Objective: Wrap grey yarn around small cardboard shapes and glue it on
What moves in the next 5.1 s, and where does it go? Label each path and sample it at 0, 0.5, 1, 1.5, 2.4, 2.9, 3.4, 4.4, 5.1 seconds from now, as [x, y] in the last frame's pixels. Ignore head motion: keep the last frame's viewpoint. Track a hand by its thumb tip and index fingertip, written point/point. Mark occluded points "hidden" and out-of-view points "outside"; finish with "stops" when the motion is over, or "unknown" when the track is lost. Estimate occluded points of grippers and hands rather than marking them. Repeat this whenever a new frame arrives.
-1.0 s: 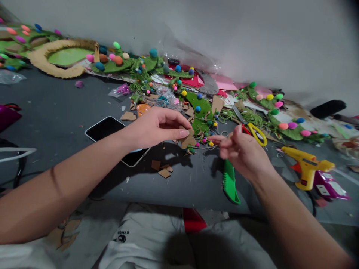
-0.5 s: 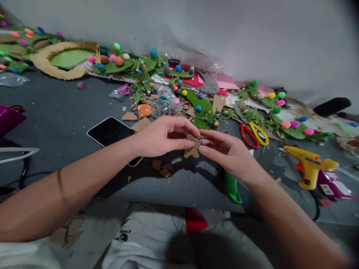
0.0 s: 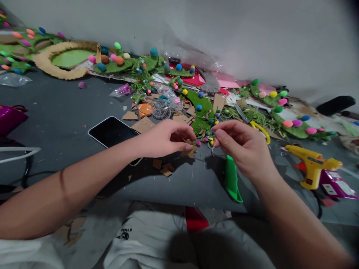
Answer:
small cardboard star: [191, 148] [189, 139] [194, 141] [194, 138] [196, 137] [194, 134] [195, 133] [183, 128] [181, 135]
grey yarn strand: [213, 148] [201, 155] [199, 161] [200, 160] [198, 156] [197, 156] [197, 153] [189, 138] [188, 139]
left hand: [191, 149]/[196, 143] [193, 139]/[197, 133] [195, 144]/[198, 139] [195, 141]/[205, 139] [197, 142]/[200, 139] [201, 140]/[199, 132] [203, 140]/[202, 131] [187, 139]/[189, 127] [183, 144]/[188, 134]
right hand: [214, 132]/[212, 131] [205, 147]/[199, 139] [199, 142]/[197, 143] [203, 140]/[199, 139] [204, 144]/[198, 138] [200, 144]/[198, 145] [199, 148]/[201, 150] [194, 142]/[189, 141] [189, 138]/[189, 139]

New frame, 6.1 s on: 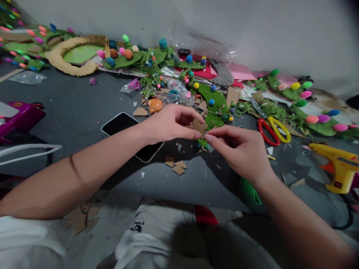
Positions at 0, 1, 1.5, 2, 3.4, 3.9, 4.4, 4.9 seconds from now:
small cardboard star: [198, 127] [199, 123] [200, 121] [200, 122] [206, 133] [202, 124] [200, 133] [205, 139]
grey yarn strand: [204, 136] [207, 133] [206, 133] [203, 134] [213, 132] [205, 134] [206, 137] [212, 137]
left hand: [202, 139]/[205, 126] [205, 133]/[206, 123] [205, 129]/[204, 118] [207, 131]/[205, 119] [211, 138]/[207, 126] [207, 128]/[201, 119] [209, 143]/[206, 133] [209, 144]/[209, 132]
right hand: [206, 138]/[206, 137] [213, 135]/[209, 133] [206, 137]/[205, 142] [206, 145]/[199, 139] [210, 132]/[212, 133] [206, 139]/[203, 139] [213, 142]/[208, 140] [215, 134]/[215, 137]

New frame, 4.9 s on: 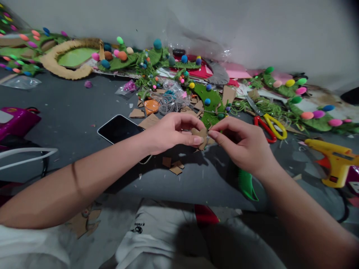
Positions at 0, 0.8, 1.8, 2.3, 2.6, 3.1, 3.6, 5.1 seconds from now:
small cardboard star: [200, 138] [196, 127] [193, 119] [184, 104] [187, 117] [190, 122] [186, 110] [187, 111]
grey yarn strand: [207, 136] [200, 136] [200, 124] [187, 115] [190, 122] [196, 120] [193, 118] [195, 116]
left hand: [205, 144]/[204, 131] [202, 132]/[199, 123] [194, 121]/[193, 111] [185, 107]/[184, 99] [190, 121]/[190, 113] [191, 124]/[192, 116] [192, 110]/[185, 106] [191, 111]/[186, 106]
right hand: [210, 133]/[210, 136] [203, 143]/[200, 140] [200, 127]/[196, 128] [192, 125]/[186, 121] [197, 129]/[191, 124] [200, 122]/[199, 124] [195, 126]/[192, 126] [197, 125]/[194, 125]

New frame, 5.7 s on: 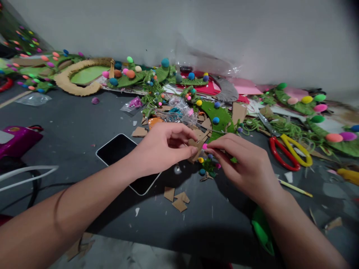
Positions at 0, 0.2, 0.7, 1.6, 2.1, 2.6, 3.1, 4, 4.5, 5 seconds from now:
small cardboard star: [196, 149] [196, 152] [195, 139] [196, 149] [196, 156] [195, 153] [193, 141] [191, 150] [192, 148] [191, 142]
grey yarn strand: [204, 150] [205, 153] [204, 142] [202, 153] [204, 160] [205, 159] [204, 144] [200, 154] [202, 153] [201, 145]
left hand: [200, 151]/[199, 144] [201, 154]/[199, 145] [202, 140]/[193, 133] [201, 151]/[197, 143] [204, 168]/[205, 153] [206, 167]/[204, 150] [205, 148]/[197, 136] [200, 160]/[200, 150] [203, 157]/[200, 146] [204, 147]/[195, 140]
right hand: [212, 153]/[206, 151] [211, 151]/[207, 152] [208, 152]/[205, 153] [206, 154]/[204, 156] [202, 162]/[205, 166] [207, 159]/[209, 165] [205, 154]/[204, 155] [205, 156]/[203, 157] [205, 153]/[203, 156] [204, 156]/[199, 156]

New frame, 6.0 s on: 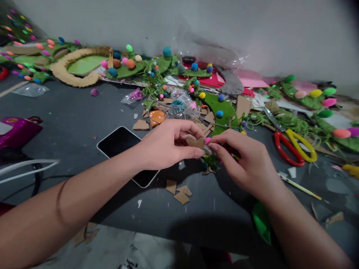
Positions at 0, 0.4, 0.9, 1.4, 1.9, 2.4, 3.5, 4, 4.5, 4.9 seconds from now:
small cardboard star: [196, 143] [197, 138] [194, 139] [199, 146] [203, 142] [203, 158] [203, 151] [198, 142] [202, 134] [205, 140]
grey yarn strand: [207, 149] [207, 143] [201, 147] [205, 154] [207, 152] [198, 165] [208, 157] [202, 148] [204, 143] [203, 149]
left hand: [207, 155]/[204, 144] [209, 145]/[205, 136] [202, 147]/[199, 139] [203, 151]/[209, 143] [208, 147]/[212, 133] [205, 157]/[212, 149] [205, 156]/[205, 148] [206, 147]/[203, 141] [204, 133]/[201, 126] [209, 137]/[206, 131]
right hand: [212, 147]/[209, 148] [208, 149]/[205, 151] [208, 154]/[204, 152] [209, 151]/[207, 154] [209, 151]/[214, 160] [209, 164]/[211, 168] [210, 151]/[214, 161] [207, 155]/[203, 155] [217, 154]/[209, 145] [216, 152]/[210, 154]

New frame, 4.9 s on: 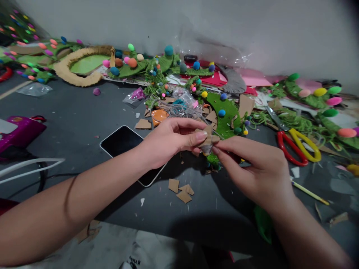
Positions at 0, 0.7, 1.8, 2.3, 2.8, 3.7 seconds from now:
small cardboard star: [208, 139] [204, 155] [206, 136] [207, 151] [202, 151] [203, 136]
grey yarn strand: [206, 149] [209, 160] [210, 143] [212, 155] [209, 155] [211, 140]
left hand: [212, 136]/[209, 130] [208, 160]/[207, 155] [209, 133]/[204, 127] [214, 151]/[214, 146] [207, 152]/[211, 154] [212, 142]/[212, 128]
right hand: [219, 152]/[213, 153] [213, 158]/[214, 164] [220, 152]/[212, 147] [218, 151]/[213, 151] [215, 155]/[214, 160] [218, 152]/[210, 148]

